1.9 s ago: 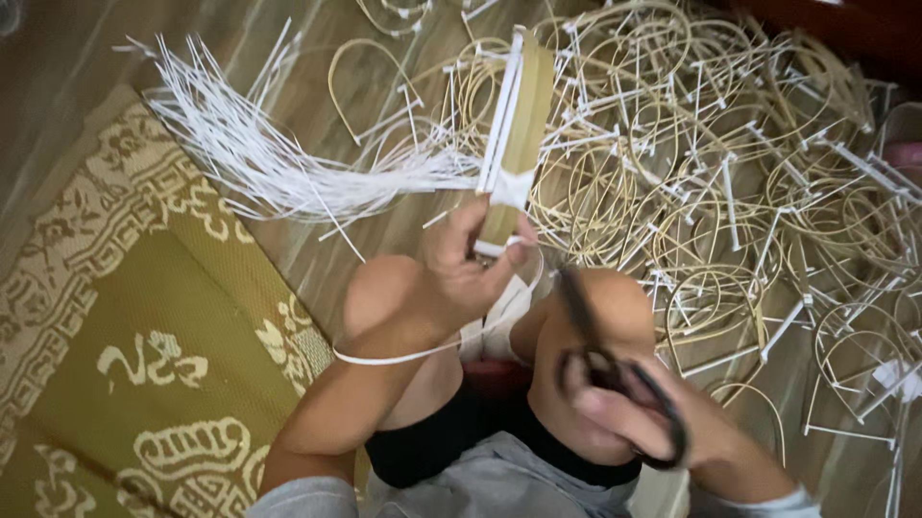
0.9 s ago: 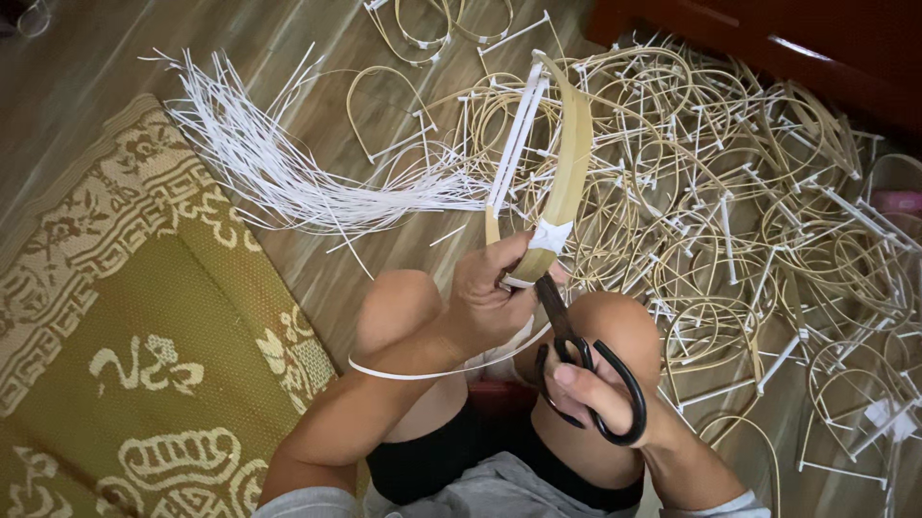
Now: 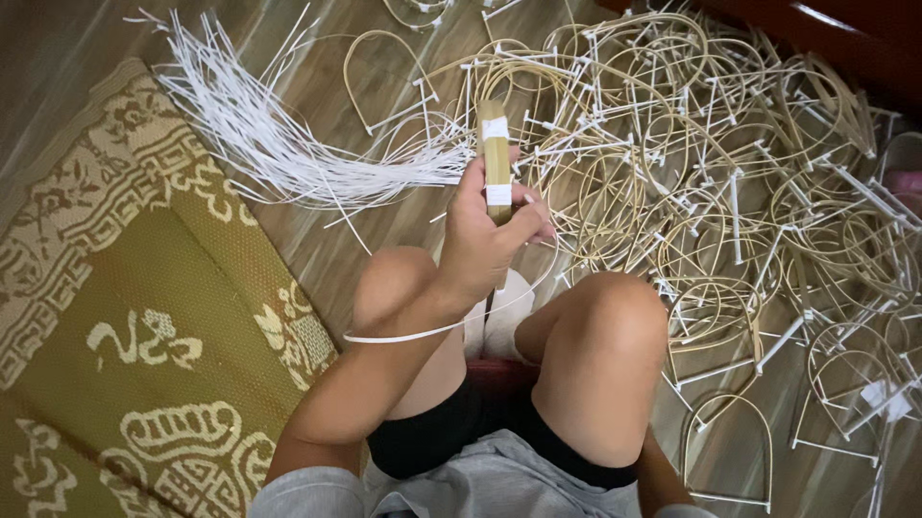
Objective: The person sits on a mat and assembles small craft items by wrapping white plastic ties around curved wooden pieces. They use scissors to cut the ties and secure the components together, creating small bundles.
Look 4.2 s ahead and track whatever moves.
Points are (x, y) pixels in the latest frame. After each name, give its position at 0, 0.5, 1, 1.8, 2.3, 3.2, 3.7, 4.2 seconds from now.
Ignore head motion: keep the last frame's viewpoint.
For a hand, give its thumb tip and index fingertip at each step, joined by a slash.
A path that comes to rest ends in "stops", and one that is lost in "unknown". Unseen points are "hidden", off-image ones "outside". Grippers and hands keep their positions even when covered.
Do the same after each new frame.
curved bamboo hoop bundle with white bindings: (496, 158) (560, 167) (570, 187) (634, 238) (561, 337) (567, 319) (587, 320) (597, 320)
long white plastic tie: (468, 319) (484, 356) (462, 340) (634, 371) (604, 316) (561, 383) (589, 348) (622, 351)
left hand: (540, 206)/(518, 154) (580, 258)/(578, 193) (593, 254)/(595, 193) (614, 338)/(611, 302) (525, 385)/(529, 402) (573, 375)/(565, 359) (583, 378)/(577, 372) (578, 371)/(572, 377)
right hand: (639, 341)/(653, 346) (610, 281)/(615, 235) (525, 365)/(506, 334) (649, 286)/(636, 274) (593, 345)/(566, 334) (600, 392)/(599, 352) (666, 366)/(662, 359) (675, 412)/(668, 385)

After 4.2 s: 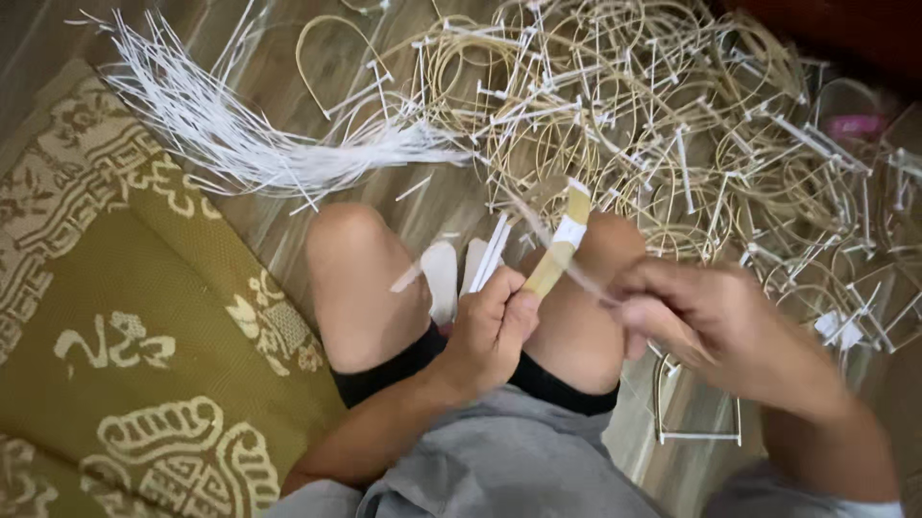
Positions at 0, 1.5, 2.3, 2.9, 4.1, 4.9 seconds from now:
curved bamboo hoop bundle with white bindings: (547, 248) (542, 216) (545, 229) (550, 231) (544, 230) (596, 278)
long white plastic tie: (569, 269) (627, 281) (549, 300) (538, 290) (551, 290) (539, 286)
left hand: (533, 296)/(530, 304) (509, 277)/(509, 296) (528, 285)/(516, 291) (518, 275)/(512, 289) (533, 286)/(523, 291) (530, 314)/(533, 337)
right hand: (619, 315)/(612, 294) (794, 289)/(823, 253) (556, 316)/(547, 336) (558, 301)/(560, 286) (567, 301)/(553, 304) (543, 273)/(531, 273)

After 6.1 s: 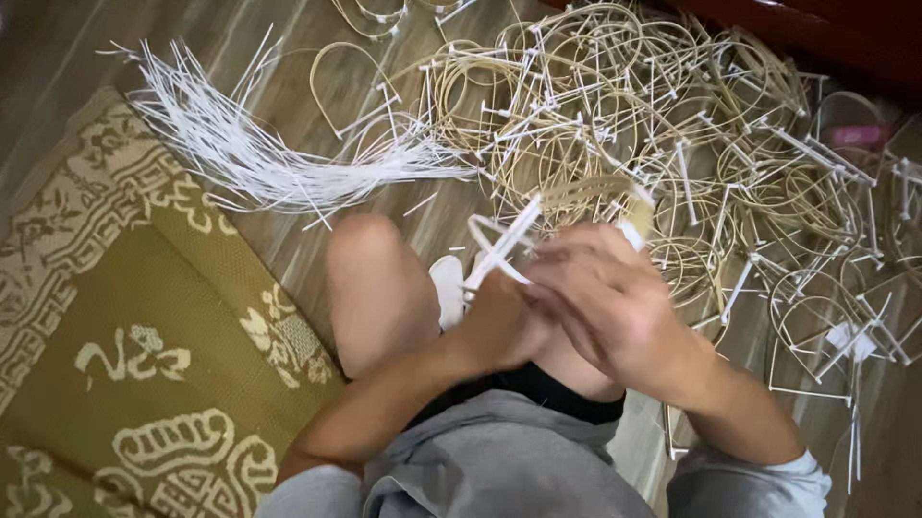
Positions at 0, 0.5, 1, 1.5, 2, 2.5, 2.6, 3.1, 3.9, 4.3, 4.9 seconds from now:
curved bamboo hoop bundle with white bindings: (576, 223) (558, 204) (509, 158) (557, 223) (565, 211) (553, 184) (549, 185) (526, 170) (603, 250) (559, 192) (513, 166)
long white plastic tie: (490, 250) (409, 327) (504, 392) (520, 356) (539, 306) (508, 248) (504, 242) (616, 258) (518, 253) (519, 265) (576, 233)
left hand: (549, 290)/(551, 293) (526, 248)/(523, 262) (480, 207)/(484, 223) (518, 281)/(522, 294) (520, 267)/(533, 274) (536, 261)/(543, 248) (522, 237)/(529, 239) (504, 222)/(504, 241) (546, 288)/(558, 306) (554, 268)/(563, 258) (485, 225)/(492, 239)
right hand: (540, 303)/(537, 280) (572, 279)/(571, 268) (713, 267)/(698, 238) (543, 249)/(531, 245) (498, 219)/(495, 198) (555, 286)/(556, 268) (582, 277)/(582, 268) (651, 259)/(649, 248) (513, 233)/(518, 224) (552, 280)/(550, 238) (645, 264)/(645, 249)

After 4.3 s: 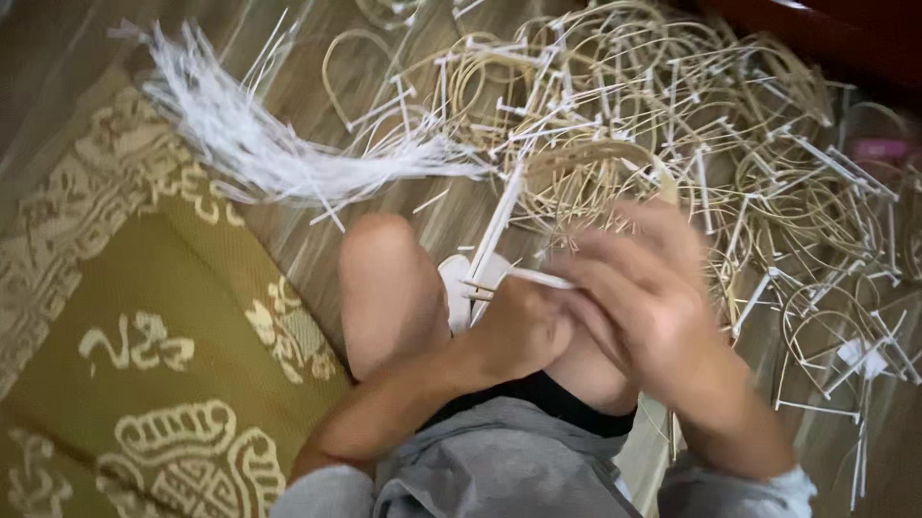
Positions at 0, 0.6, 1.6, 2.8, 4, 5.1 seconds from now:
curved bamboo hoop bundle with white bindings: (583, 201) (536, 173) (573, 221) (608, 264) (529, 237) (526, 287)
long white plastic tie: (540, 278) (599, 245) (561, 286) (558, 278) (541, 238) (499, 215)
left hand: (575, 280)/(584, 270) (504, 232)/(511, 247) (542, 274)/(535, 279) (561, 325)/(561, 346) (483, 259)/(492, 280) (403, 184)/(418, 201)
right hand: (576, 297)/(578, 255) (667, 278)/(667, 262) (578, 303)/(579, 300) (550, 240)/(547, 230) (554, 309)/(559, 297) (706, 307)/(707, 265)

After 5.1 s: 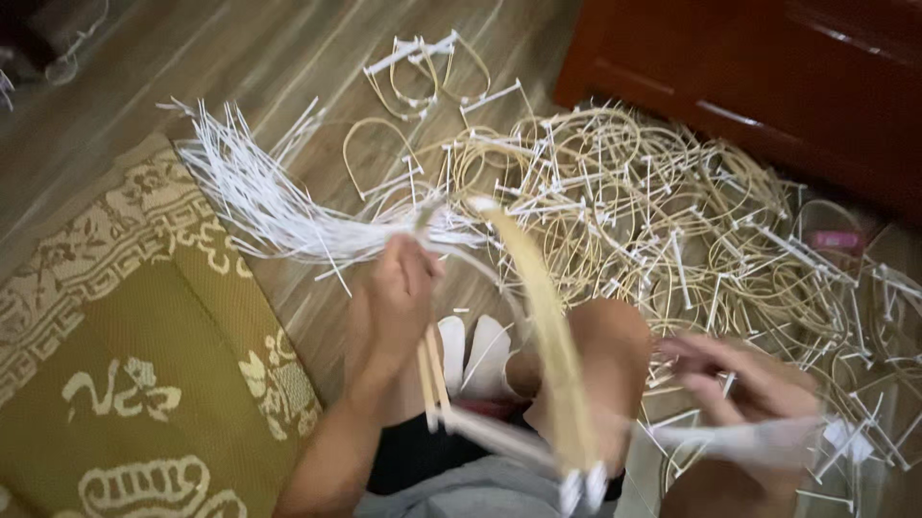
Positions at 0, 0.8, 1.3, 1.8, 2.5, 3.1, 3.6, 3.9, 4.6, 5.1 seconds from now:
curved bamboo hoop bundle with white bindings: (519, 345) (458, 467) (489, 505) (501, 505) (464, 496) (451, 492) (452, 490) (453, 490) (462, 486) (484, 494)
long white plastic tie: (497, 281) (537, 498) outside (308, 463) (439, 387) (435, 389) (440, 397) (454, 409) (503, 390) (459, 343)
left hand: (416, 249)/(427, 265) (517, 391)/(514, 353) (503, 416)/(505, 402) unknown
right hand: (675, 369)/(673, 331) (530, 391)/(516, 372) (542, 399)/(527, 379) (552, 407)/(536, 382) (558, 412)/(541, 388) (560, 414)/(543, 390) (566, 415)/(548, 392) (567, 413)/(550, 391) (566, 405)/(548, 384) (569, 403)/(549, 375)

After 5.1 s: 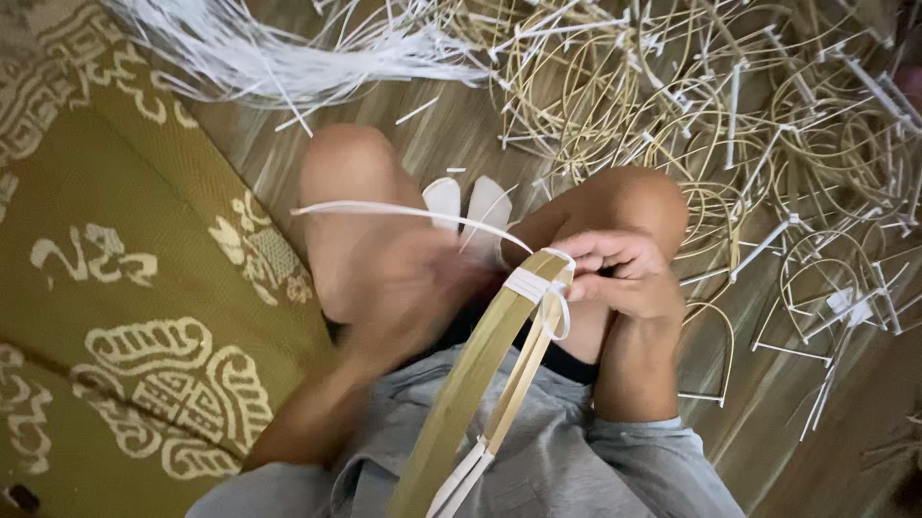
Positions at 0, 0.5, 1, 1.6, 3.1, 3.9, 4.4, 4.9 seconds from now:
curved bamboo hoop bundle with white bindings: (473, 381) (475, 384) (503, 375) (486, 376) (519, 44) outside outside outside
long white plastic tie: (447, 217) (314, 298) (392, 281) (389, 309) hidden (478, 77) outside outside
left hand: (441, 237)/(440, 219) (412, 171)/(410, 168) (509, 247)/(505, 235) (491, 253)/(484, 248) (474, 45)/(469, 56) (512, 79)/(505, 47) (508, 97)/(499, 47) (532, 132)/(528, 101)
right hand: (575, 291)/(554, 258) (562, 288)/(548, 249) (547, 276)/(527, 237) (529, 280)/(514, 243) (573, 308)/(574, 306) (510, 261)/(496, 269) (522, 253)/(521, 274) (528, 246)/(532, 270)

